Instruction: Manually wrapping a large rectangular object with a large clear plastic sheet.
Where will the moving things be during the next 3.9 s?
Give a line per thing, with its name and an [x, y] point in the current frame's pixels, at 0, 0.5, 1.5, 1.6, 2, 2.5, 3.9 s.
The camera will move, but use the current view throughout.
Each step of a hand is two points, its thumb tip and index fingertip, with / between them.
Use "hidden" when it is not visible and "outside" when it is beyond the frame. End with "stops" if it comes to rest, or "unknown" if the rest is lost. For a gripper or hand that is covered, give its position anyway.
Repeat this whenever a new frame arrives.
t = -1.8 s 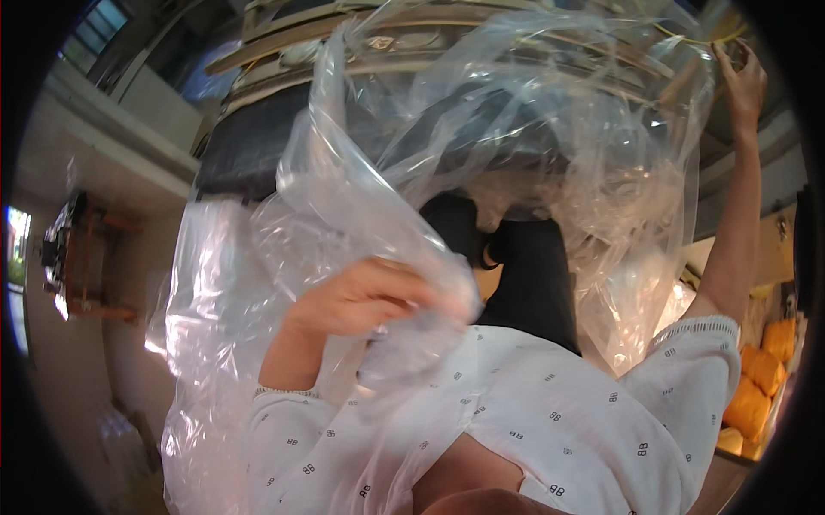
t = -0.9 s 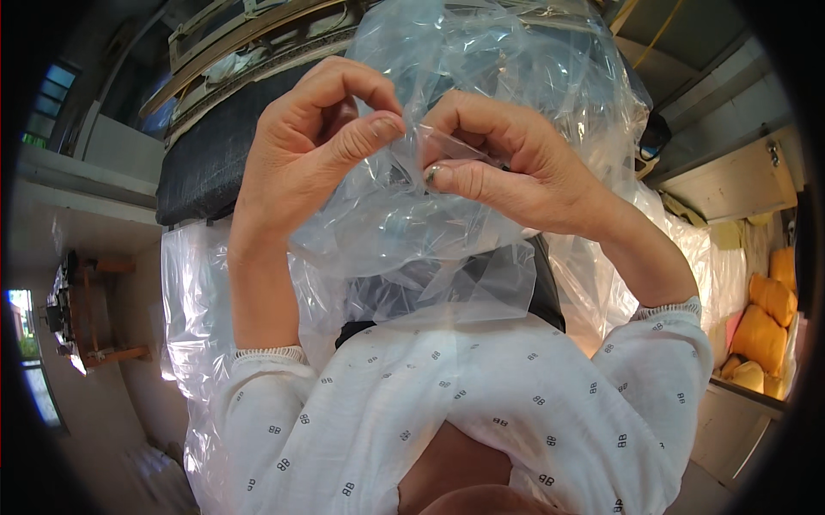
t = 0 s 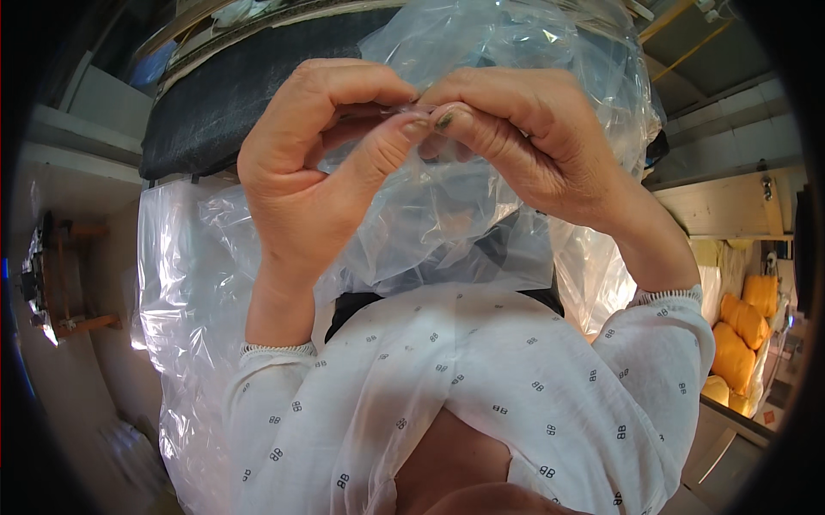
large clear plastic sheet: [432, 206] [394, 227] [360, 177] [367, 149] [418, 214] [493, 236] [353, 180]
left hand: [418, 121]/[405, 89] [353, 121]/[335, 87] [145, 105]/[142, 97] [108, 140]/[103, 134] [99, 170]/[97, 174] [176, 95]/[172, 93] [159, 97]/[167, 100]
right hand: [450, 121]/[436, 124] [374, 101]/[394, 81] [435, 118]/[445, 103] [505, 137]/[510, 130] [581, 314]/[579, 312] [621, 368]/[625, 362] [582, 30]/[570, 25]

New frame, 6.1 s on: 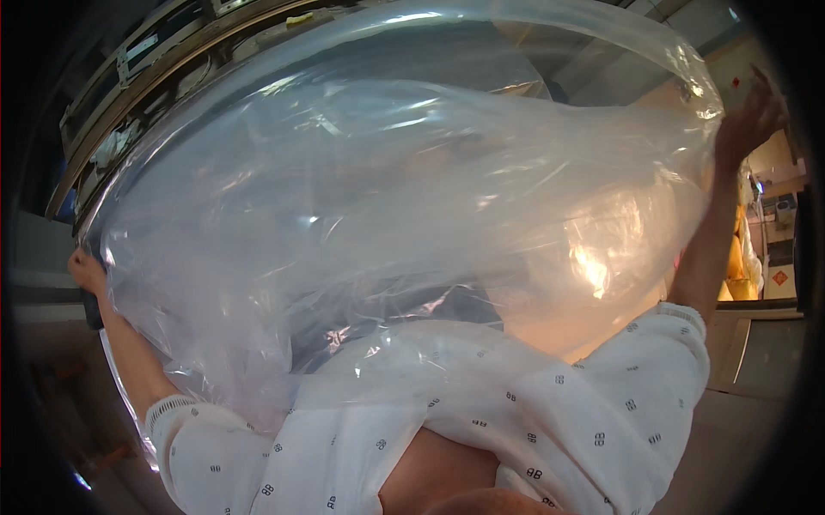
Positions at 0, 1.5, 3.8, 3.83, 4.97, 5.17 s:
large clear plastic sheet: [387, 206] [311, 219] [223, 260] [222, 262] [280, 235] [295, 217]
left hand: [79, 246]/[76, 247] [70, 363]/[70, 356] [59, 259]/[68, 259] [60, 262]/[70, 263] [48, 336]/[42, 341] [77, 210]/[74, 202]
right hand: [735, 87]/[746, 74] [472, 27]/[472, 25] [507, 33]/[514, 38] [509, 35]/[516, 40] [403, 70]/[419, 75] [410, 71]/[425, 77]

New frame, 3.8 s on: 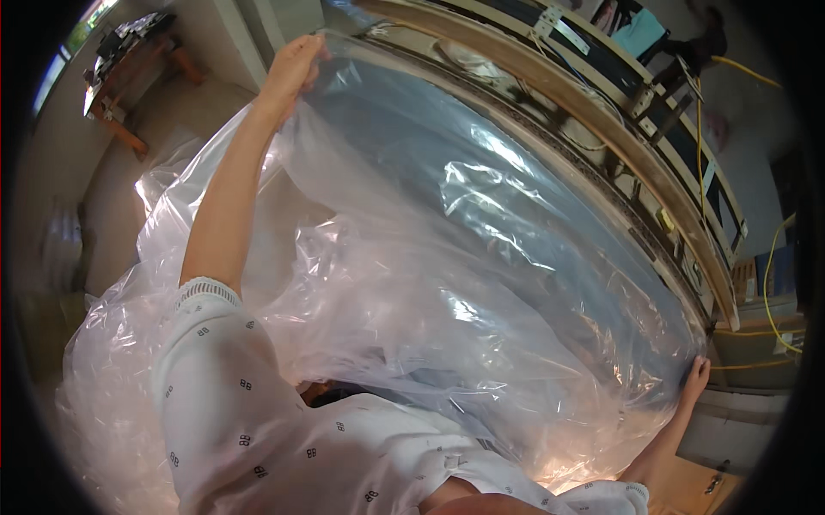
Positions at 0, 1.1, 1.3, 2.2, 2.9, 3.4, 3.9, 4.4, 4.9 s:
large clear plastic sheet: [432, 270] [489, 319] [539, 362] [485, 373] [555, 431] [530, 353] [497, 339] [477, 316] [527, 345]
left hand: [321, 42]/[326, 57] [216, 43]/[206, 36] [407, 53]/[404, 37] [218, 114]/[217, 109] [345, 50]/[341, 46] [269, 66]/[263, 65] [339, 57]/[324, 55] [348, 56]/[336, 59] [400, 80]/[398, 71]
right hand: [699, 358]/[697, 365] [662, 352]/[661, 362] [667, 370]/[665, 379] [564, 424]/[565, 420] [664, 510]/[662, 511] [685, 365]/[689, 357] [704, 340]/[703, 340] [517, 399]/[518, 381] [626, 466]/[633, 440]

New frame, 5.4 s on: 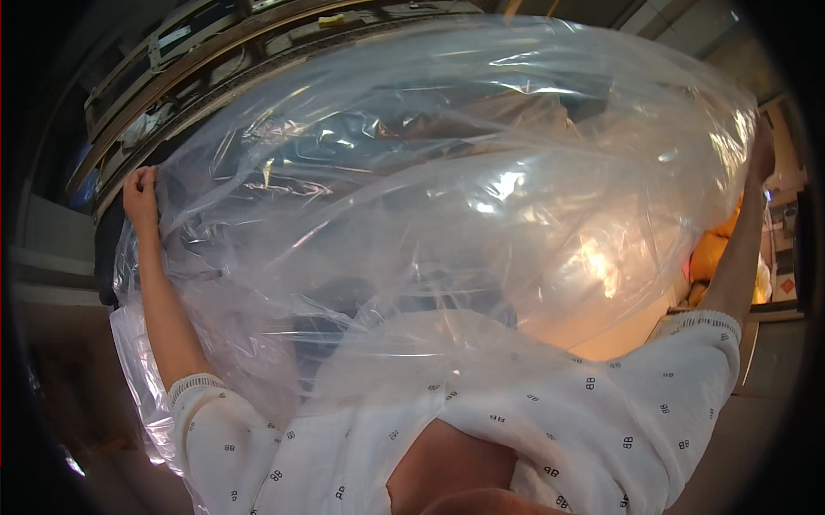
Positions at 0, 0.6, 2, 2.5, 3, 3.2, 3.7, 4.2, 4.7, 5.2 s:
large clear plastic sheet: [412, 206] [345, 235] [336, 210] [320, 192] [324, 179] [327, 181] [332, 172] [363, 174] [385, 196] [324, 240]
long wooden sealing press bar: [232, 45] [232, 45] [232, 45] [232, 45] [273, 28] [284, 36] [289, 9] stops
left hand: [143, 176]/[140, 178] [89, 284]/[87, 289] [84, 348]/[85, 345] [92, 228]/[93, 228] [89, 222]/[90, 227] [80, 231]/[86, 231] [71, 230]/[76, 232] [197, 100]/[192, 85] [363, 90]/[359, 92] [110, 322]/[111, 322]
right hand: [749, 116]/[753, 109] [520, 103]/[534, 79] [466, 19]/[467, 16] [482, 23]/[482, 23] [474, 16]/[488, 18] [481, 11]/[492, 16] [479, 36]/[493, 35] [486, 58]/[500, 69] [506, 94]/[507, 95] [483, 101]/[481, 95]

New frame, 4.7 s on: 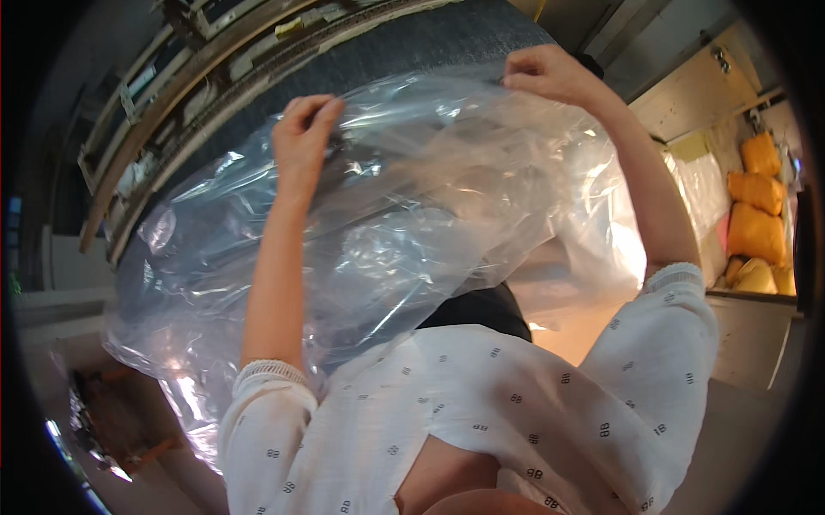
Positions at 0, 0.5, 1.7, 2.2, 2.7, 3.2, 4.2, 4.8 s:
large clear plastic sheet: [374, 225] [315, 277] [347, 245] [384, 186] [352, 223] [330, 254] [327, 231] [345, 222]
left hand: [333, 106]/[332, 107] [139, 356]/[140, 353] [124, 266]/[122, 269] [126, 272]/[125, 277] [128, 258]/[126, 261] [109, 258]/[111, 264] [128, 253]/[129, 255] [140, 284]/[139, 283]
right hand: [513, 84]/[515, 83] [485, 95]/[482, 87] [577, 226]/[577, 221] [639, 6]/outside [535, 23]/[541, 18] [432, 300]/[419, 286] [350, 209]/[332, 184] [568, 160]/[568, 156]

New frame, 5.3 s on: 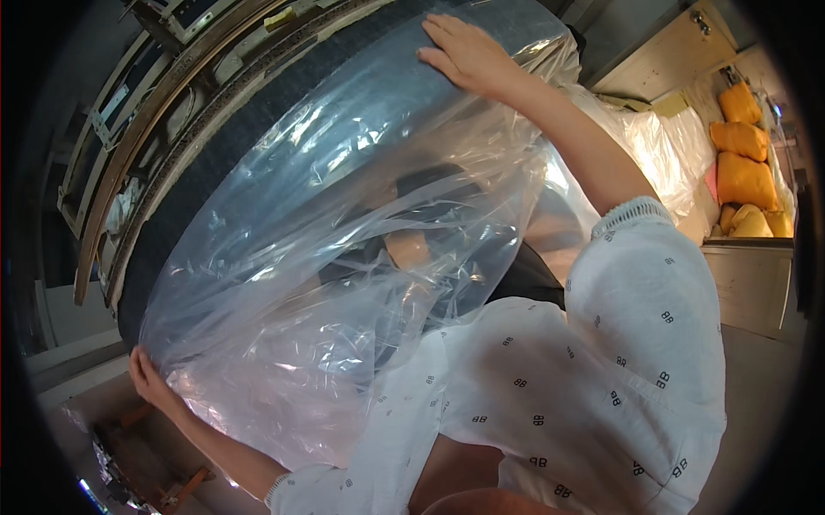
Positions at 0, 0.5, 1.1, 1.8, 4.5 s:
large clear plastic sheet: [335, 245] [328, 260] [308, 253] [314, 201] [437, 170]
left hand: [137, 358]/[135, 350] [144, 425]/[138, 415] [113, 422]/[109, 415] [109, 268]/[108, 271] [429, 52]/[430, 44]
right hand: [430, 59]/[431, 30] [442, 52]/[440, 29] outside outside [484, 66]/[458, 34]

